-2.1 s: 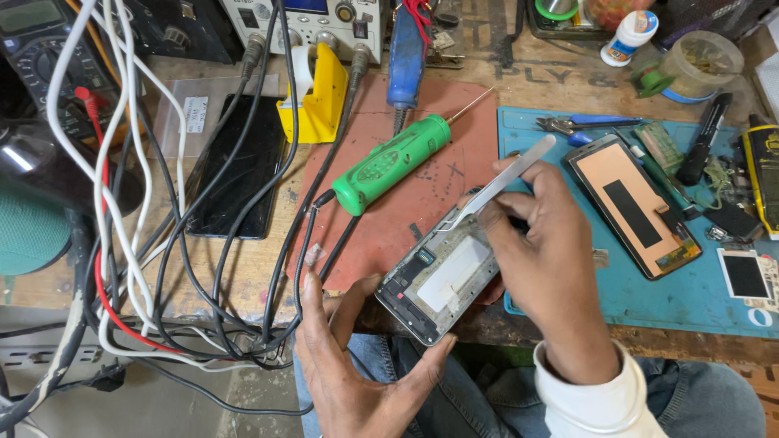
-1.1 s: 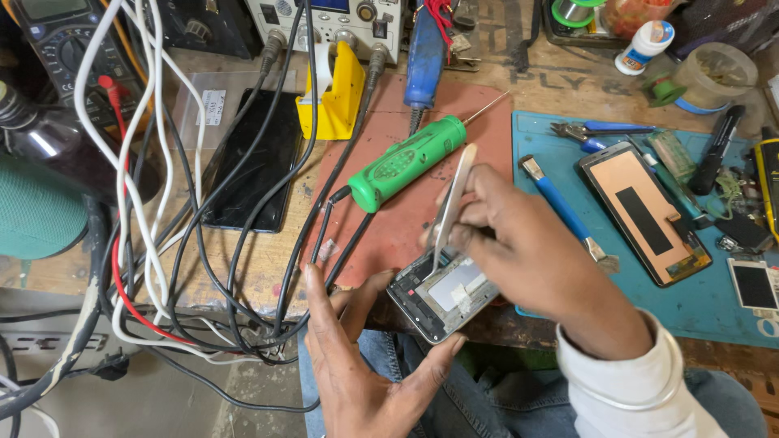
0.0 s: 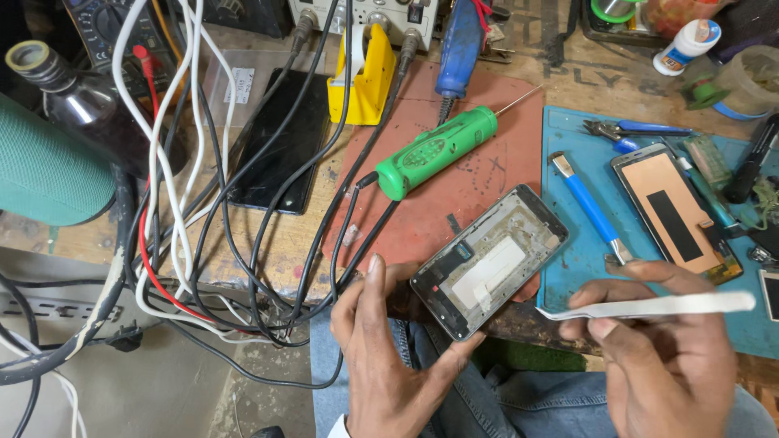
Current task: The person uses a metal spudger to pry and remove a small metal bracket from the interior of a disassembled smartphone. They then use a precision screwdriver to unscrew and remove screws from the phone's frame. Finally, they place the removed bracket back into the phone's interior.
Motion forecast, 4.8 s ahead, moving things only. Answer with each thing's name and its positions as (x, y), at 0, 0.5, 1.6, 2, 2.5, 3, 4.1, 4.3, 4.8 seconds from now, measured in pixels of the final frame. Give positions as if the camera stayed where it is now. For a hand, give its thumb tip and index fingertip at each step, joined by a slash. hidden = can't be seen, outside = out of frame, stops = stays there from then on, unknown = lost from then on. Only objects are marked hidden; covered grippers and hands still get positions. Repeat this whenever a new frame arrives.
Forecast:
disassembled smartphone frame: (489, 262) (462, 250) (454, 254) (449, 256) (463, 276) (462, 281) stops
curved metal tweezers: (645, 307) (571, 382) (611, 223) (615, 221) (562, 192) (559, 191) (582, 207) stops
left hand: (471, 345)/(370, 265) (467, 332)/(364, 286) (457, 328)/(352, 277) (457, 323)/(381, 262) (468, 338)/(388, 271) (463, 340)/(385, 265) (460, 339)/(390, 266) (460, 340)/(388, 262) (461, 340)/(392, 260)
right hand: (606, 316)/(637, 265) (524, 359)/(530, 343) (557, 211)/(565, 206) (557, 212)/(572, 196) (515, 196)/(524, 181) (497, 199)/(502, 189) (515, 211)/(534, 203) (518, 208)/(540, 200) (516, 205)/(537, 196)

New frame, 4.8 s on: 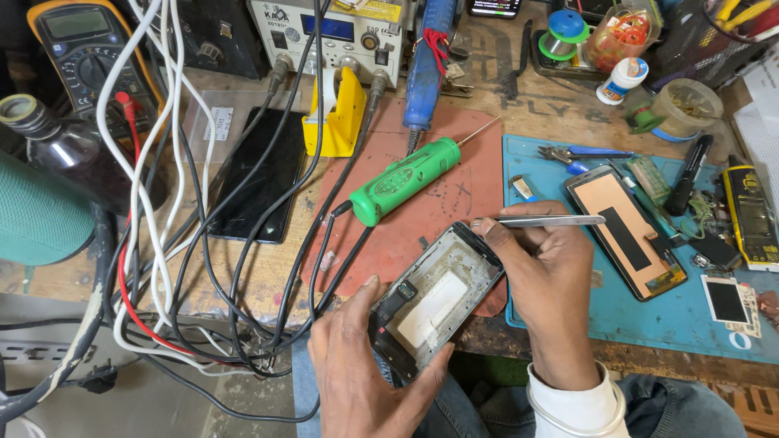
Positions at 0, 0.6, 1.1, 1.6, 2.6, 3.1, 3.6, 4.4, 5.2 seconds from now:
curved metal tweezers: (540, 221) (550, 223) (566, 233) (548, 218) (596, 214) (576, 226) stops
blue-handled metal spudger: (525, 191) (525, 191) (525, 191) (525, 191) (553, 228) (615, 186) (516, 217) (581, 272) (574, 315)
right hand: (485, 225)/(503, 216) (491, 228)/(510, 217) (508, 242)/(528, 232) (494, 234)/(509, 223) (533, 244)/(558, 231) (615, 194)/(626, 170) (493, 214)/(479, 212) (557, 260)/(549, 264) (548, 293)/(545, 283)

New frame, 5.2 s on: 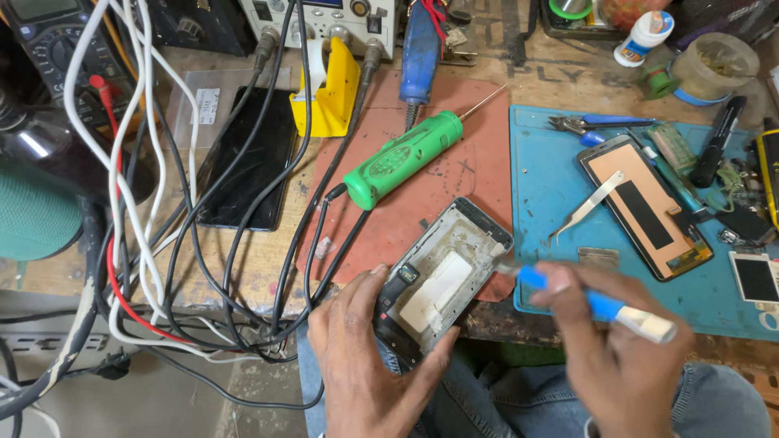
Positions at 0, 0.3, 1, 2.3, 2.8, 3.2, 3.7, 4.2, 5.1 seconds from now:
disassembled smartphone frame: (439, 280) (442, 279) (438, 280) (445, 248) (447, 249) (454, 241) (455, 246) (456, 264) (459, 259)
blue-handled metal spudger: (587, 301) (544, 338) (542, 316) (532, 226) stops
teal precision screwdriver: (676, 181) (676, 181) (676, 181) (675, 182) (701, 185) (659, 223) (598, 180) (557, 163) (491, 199)
left hand: (444, 343)/(376, 272) (446, 337)/(378, 269) (447, 341)/(370, 267) (470, 347)/(381, 258) (455, 338)/(391, 275) (467, 330)/(404, 268) (480, 319)/(400, 270) (483, 353)/(393, 290) (483, 344)/(405, 288)
right hand: (558, 275)/(555, 264) (514, 319)/(503, 307) (509, 305)/(510, 281) (687, 207)/(705, 206) (714, 217)/(734, 212) (700, 237)/(697, 231) (557, 206)/(668, 159) (526, 200)/(626, 142) (475, 238)/(546, 170)

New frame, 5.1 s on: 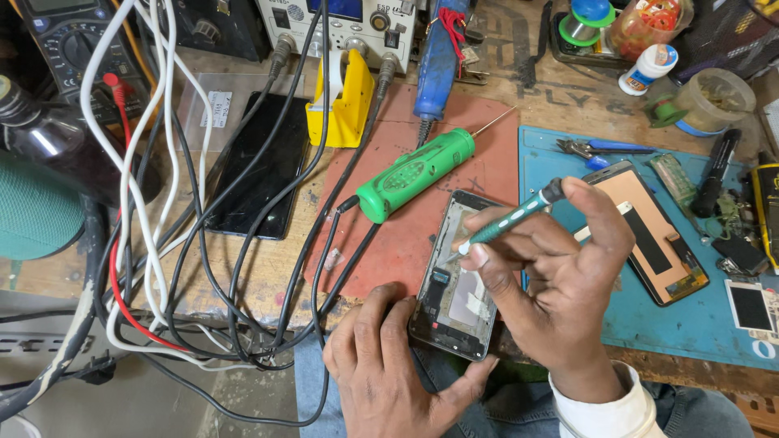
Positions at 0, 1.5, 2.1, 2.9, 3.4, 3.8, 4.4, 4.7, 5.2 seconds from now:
teal precision screwdriver: (508, 221) (459, 248) (458, 243) (468, 241) (466, 245) (462, 240) (471, 235) (474, 235) (482, 239)
left hand: (483, 361)/(407, 302) (477, 359)/(399, 295) (476, 360)/(398, 297) (479, 362)/(404, 302) (476, 358)/(401, 299) (470, 359)/(397, 297) (464, 375)/(397, 291) (455, 359)/(401, 285) (449, 362)/(403, 286)
right hand: (482, 255)/(558, 194) (437, 287)/(497, 225) (446, 282)/(483, 223) (445, 282)/(516, 217) (441, 284)/(515, 223) (455, 270)/(501, 214) (453, 311)/(517, 204) (496, 337)/(522, 194) (539, 354)/(539, 183)

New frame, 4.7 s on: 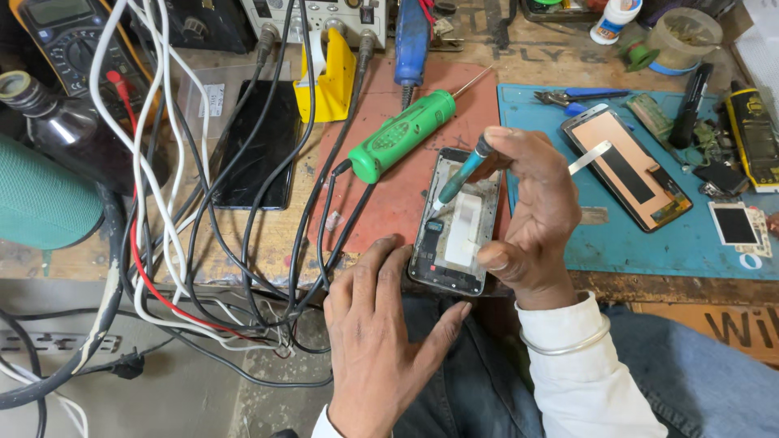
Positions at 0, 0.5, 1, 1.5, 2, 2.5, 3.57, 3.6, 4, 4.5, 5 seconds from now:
disassembled smartphone frame: (456, 221) (459, 220) (455, 225) (461, 225) (460, 229) (433, 236) (435, 238) (435, 236) (442, 236) stops
teal precision screwdriver: (460, 178) (466, 178) (439, 157) (460, 186) (466, 202) (435, 174) (450, 183) (444, 186) (461, 177) (470, 176) (503, 162)
left hand: (460, 308)/(401, 245) (455, 311)/(403, 244) (438, 305)/(407, 243) (469, 315)/(409, 248) (487, 314)/(410, 241) (453, 310)/(377, 234) (444, 313)/(386, 307) (445, 313)/(388, 310) (459, 315)/(403, 305) stops
right hand: (488, 263)/(502, 138) (526, 266)/(515, 123) (410, 167)/(448, 132) (440, 209)/(499, 146) (452, 230)/(509, 169) (399, 216)/(443, 134) (427, 216)/(477, 153) (424, 222)/(476, 159) (442, 213)/(500, 135) (451, 208)/(516, 132) (478, 189)/(567, 125)

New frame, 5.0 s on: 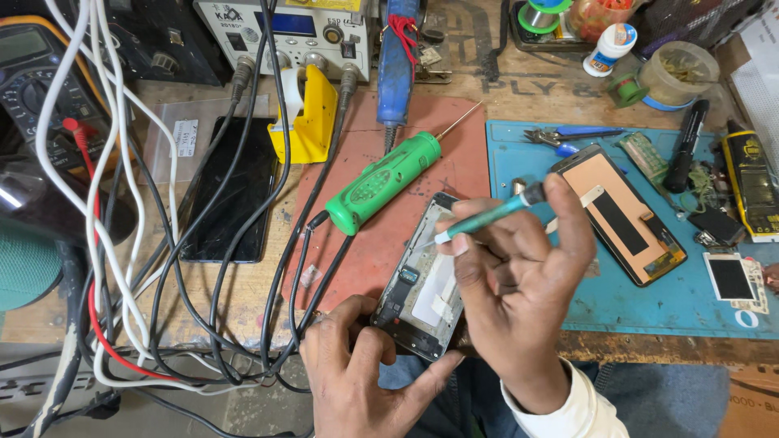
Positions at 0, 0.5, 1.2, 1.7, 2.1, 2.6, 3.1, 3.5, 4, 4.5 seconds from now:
disassembled smartphone frame: (430, 277) (435, 276) (434, 276) (430, 276) (428, 267) (429, 254) (436, 250) (437, 246) (436, 247) (432, 251)
teal precision screwdriver: (489, 215) (597, 177) (659, 166) (653, 175) (576, 191) (470, 259) (441, 262) (426, 272) (413, 280) (398, 288)
left hand: (450, 360)/(389, 354) (450, 361)/(390, 357) (449, 360)/(388, 359) (446, 356)/(384, 357) (449, 351)/(382, 337) (445, 337)/(378, 319) (446, 344)/(391, 319) (439, 347)/(388, 315) (439, 341)/(378, 318) (432, 334)/(368, 305)
right hand: (464, 239)/(556, 183) (568, 198)/(584, 180) (617, 172)/(639, 155) (612, 183)/(638, 161) (550, 225)/(680, 160) (455, 291)/(529, 217) (429, 291)/(485, 217) (418, 304)/(460, 233) (383, 316)/(395, 278) (380, 329)/(424, 270)

